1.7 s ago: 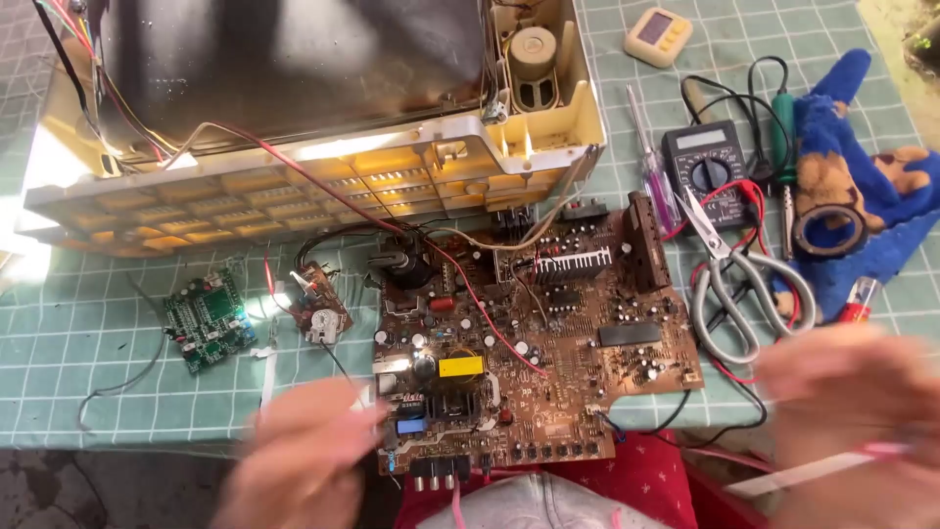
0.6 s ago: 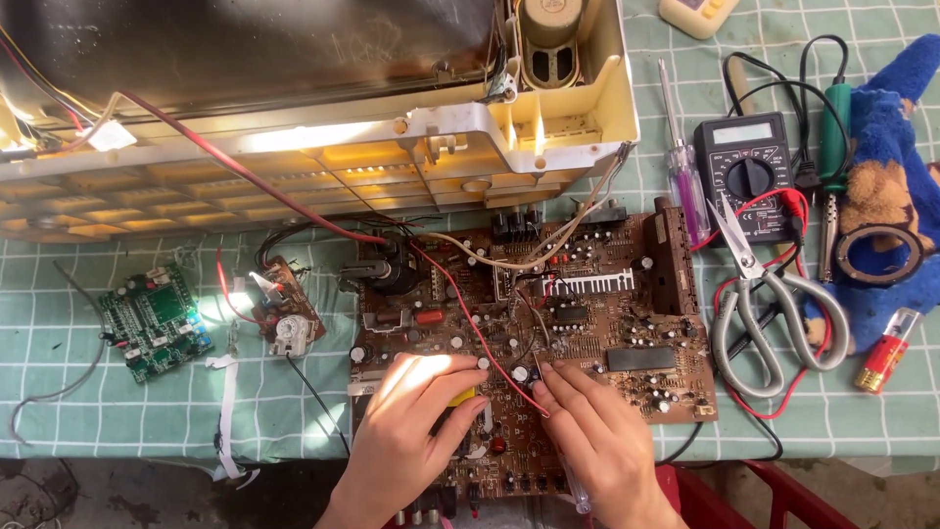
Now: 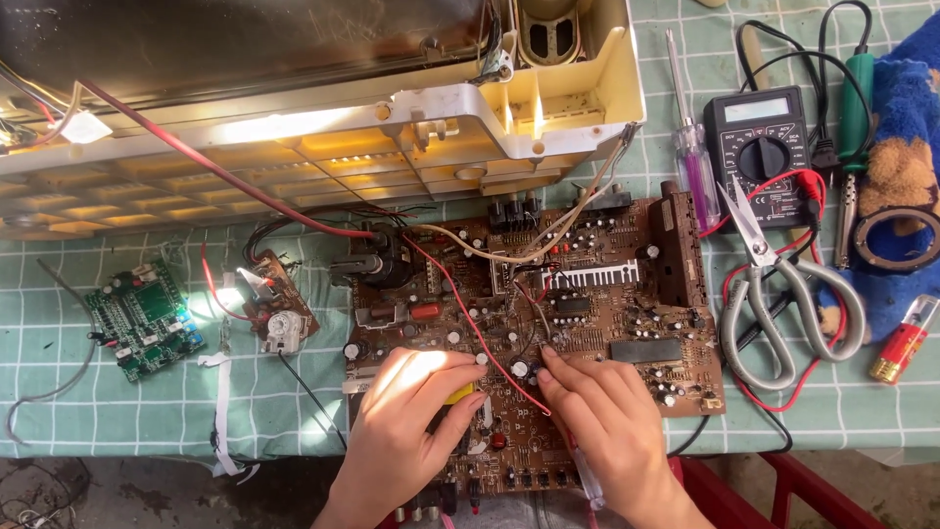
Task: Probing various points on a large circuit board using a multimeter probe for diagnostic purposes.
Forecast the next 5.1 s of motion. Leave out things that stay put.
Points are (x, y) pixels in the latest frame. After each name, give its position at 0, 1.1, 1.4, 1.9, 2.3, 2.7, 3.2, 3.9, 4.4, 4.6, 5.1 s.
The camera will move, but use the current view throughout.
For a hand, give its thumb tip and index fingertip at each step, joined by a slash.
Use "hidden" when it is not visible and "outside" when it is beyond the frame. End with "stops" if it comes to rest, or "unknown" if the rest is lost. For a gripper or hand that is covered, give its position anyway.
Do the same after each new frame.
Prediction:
small screwdriver with clear and red handle: (574, 445) (576, 444) (595, 453) (643, 434) (608, 427) (605, 428) (659, 435) (658, 437) (646, 438) (635, 438) (633, 431)
beige wire bundle: (521, 260) (521, 260) (521, 260) (521, 260) (521, 260) (521, 260) (521, 260) (529, 280) (305, 355) (287, 360) (310, 327)
left hand: (479, 393)/(480, 374) (478, 392)/(481, 371) (478, 396)/(481, 373) (480, 393)/(483, 375) (479, 393)/(482, 374) (479, 393)/(484, 373) (478, 395)/(486, 375) (524, 308)/(545, 244) (249, 372)/(302, 333) (245, 387)/(305, 385) (284, 391)/(344, 350)
right hand: (545, 399)/(543, 377) (549, 382)/(541, 376) (568, 375)/(560, 371) (576, 392)/(590, 397) (561, 380)/(572, 380) (571, 375)/(575, 378) (608, 369)/(618, 376) (597, 395)/(604, 385) (603, 388)/(602, 378) (598, 385)/(595, 379) (591, 382)/(601, 388)

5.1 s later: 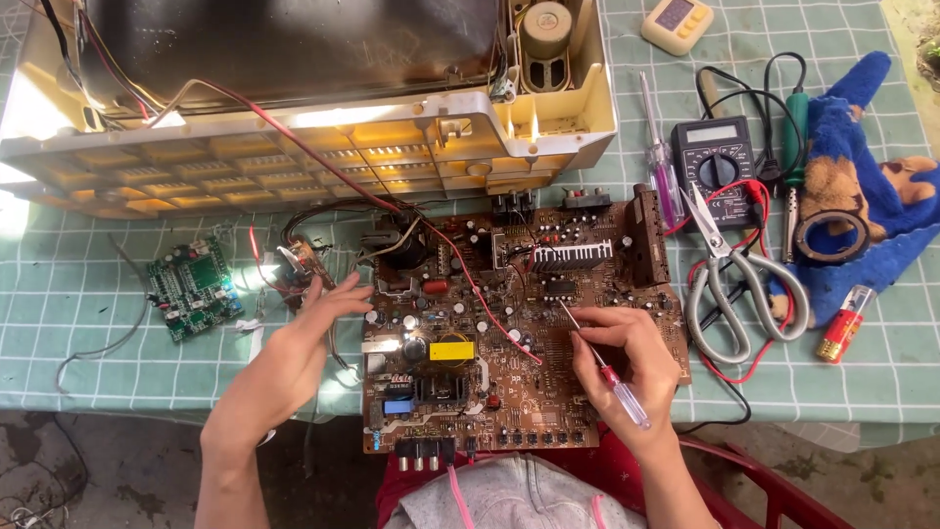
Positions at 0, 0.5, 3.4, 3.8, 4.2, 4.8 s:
small screwdriver with clear and red handle: (609, 376) (592, 377) hidden (730, 366) (608, 361) (583, 377)
beige wire bundle: (341, 287) (388, 317) (458, 304) stops
left hand: (314, 342)/(368, 306) (396, 363)/(403, 335) outside (534, 392)/(552, 341) (518, 376)/(506, 351) (519, 369)/(505, 355)
right hand: (575, 337)/(583, 341) (562, 341)/(569, 346) outside (661, 323)/(662, 312) (571, 332)/(565, 316) (565, 345)/(555, 326)

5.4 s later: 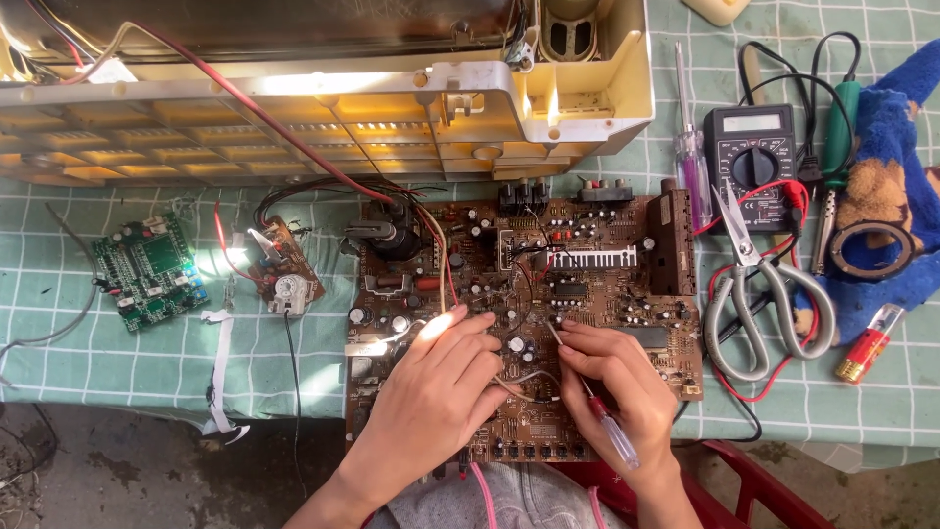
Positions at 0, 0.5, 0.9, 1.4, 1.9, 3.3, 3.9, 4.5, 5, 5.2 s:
small screwdriver with clear and red handle: (596, 406) (574, 403) (554, 415) (567, 403) (579, 411) (571, 399) (574, 406) (574, 400) stops
right hand: (559, 362)/(561, 359) (546, 363)/(544, 354) (533, 361)/(535, 350) (543, 356)/(540, 349) (549, 353)/(555, 358) (549, 353)/(545, 339) (538, 359)/(536, 350) (543, 354)/(542, 345) (541, 355)/(537, 341) (539, 353)/(536, 339)

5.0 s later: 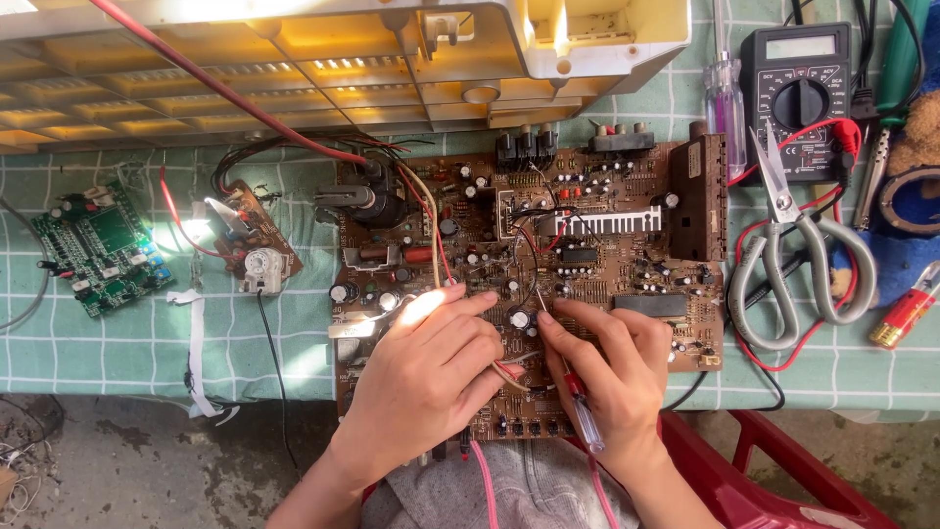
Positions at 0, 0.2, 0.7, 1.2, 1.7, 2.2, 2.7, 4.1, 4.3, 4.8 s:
small screwdriver with clear and red handle: (574, 386) (579, 383) (587, 369) (569, 381) (592, 382) (615, 386) (575, 379) (627, 433) (611, 440) (621, 415)
left hand: (517, 362)/(489, 363) (518, 362)/(489, 365) (516, 361)/(488, 364) (509, 356)/(489, 363) (519, 364)/(490, 365) (530, 422)/(502, 363) (526, 391)/(500, 362) (510, 367)/(503, 343) (498, 367)/(503, 356) (506, 360)/(503, 357)
right hand: (548, 333)/(544, 319) (546, 331)/(543, 317) (550, 322)/(554, 318) (544, 326)/(558, 343) (561, 327)/(572, 343) (571, 335)/(579, 349) (546, 331)/(564, 346) (559, 397)/(589, 415) (542, 399)/(571, 420) (581, 409)/(607, 408)

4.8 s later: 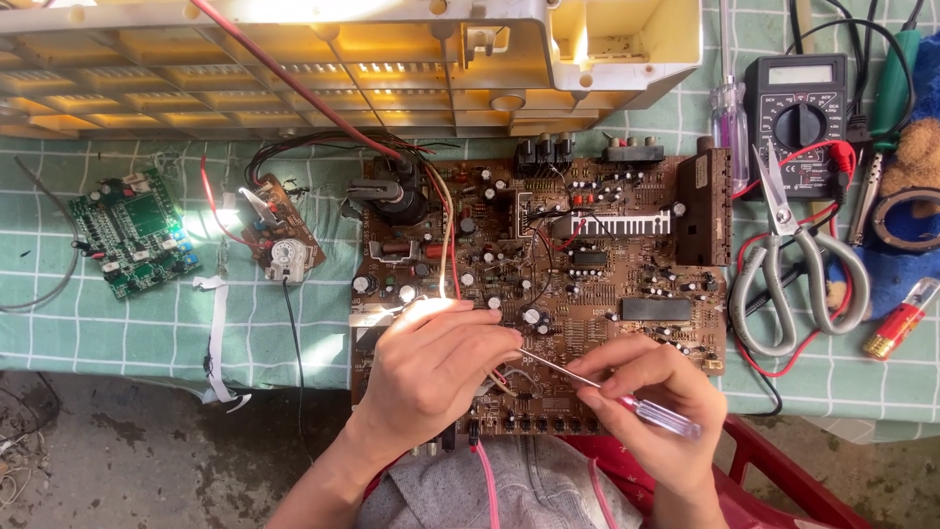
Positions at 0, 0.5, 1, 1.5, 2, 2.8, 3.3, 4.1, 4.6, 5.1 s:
small screwdriver with clear and red handle: (627, 401) (612, 357) (607, 359) (612, 353) (616, 348) (610, 352) (626, 355) (616, 374) stops
left hand: (519, 347)/(516, 343) (515, 342)/(512, 331) (513, 339)/(514, 330) (513, 339)/(512, 330) (512, 339)/(512, 329) (510, 338)/(512, 329) (515, 342)/(520, 328) (522, 290)/(510, 292) (534, 250)/(516, 280) (547, 271)/(518, 285)
right hand: (589, 395)/(614, 394) (585, 337)/(595, 342) (580, 340)/(587, 337) (582, 333)/(597, 340) (588, 334)/(602, 338) (582, 334)/(592, 341) (596, 332)/(609, 338) (586, 360)/(598, 370) (593, 354)/(606, 363) (595, 352)/(606, 357)

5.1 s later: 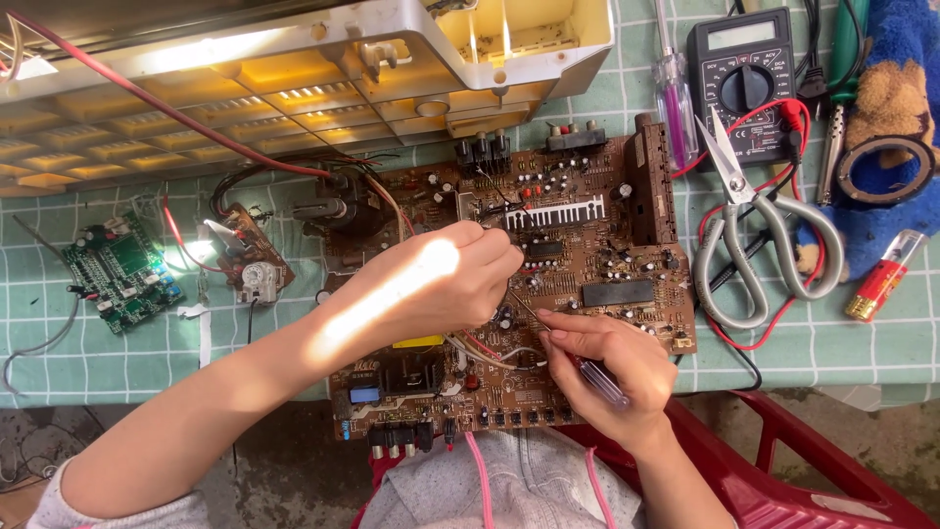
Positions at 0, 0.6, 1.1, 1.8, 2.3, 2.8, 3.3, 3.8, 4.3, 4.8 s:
small screwdriver with clear and red handle: (573, 357) (573, 356) (574, 354) (574, 357) (557, 360) (550, 361) (554, 357) stops
thin black and red jumper wires: (502, 235) (499, 227) (485, 212) (496, 241) stops
left hand: (497, 265)/(473, 282) (497, 254)/(479, 281) (474, 246)/(465, 276) (402, 372)/(407, 377) (393, 446)/(393, 435) (509, 375)/(490, 312) (506, 355)/(490, 312) stops
right hand: (546, 341)/(555, 345) (545, 336)/(555, 344) (543, 337)/(554, 343) (547, 337)/(554, 342) (534, 342)/(541, 343) (524, 347)/(532, 345) (530, 342)/(539, 345) (535, 339)/(543, 340) (536, 345)/(543, 341) (530, 343)/(538, 330)

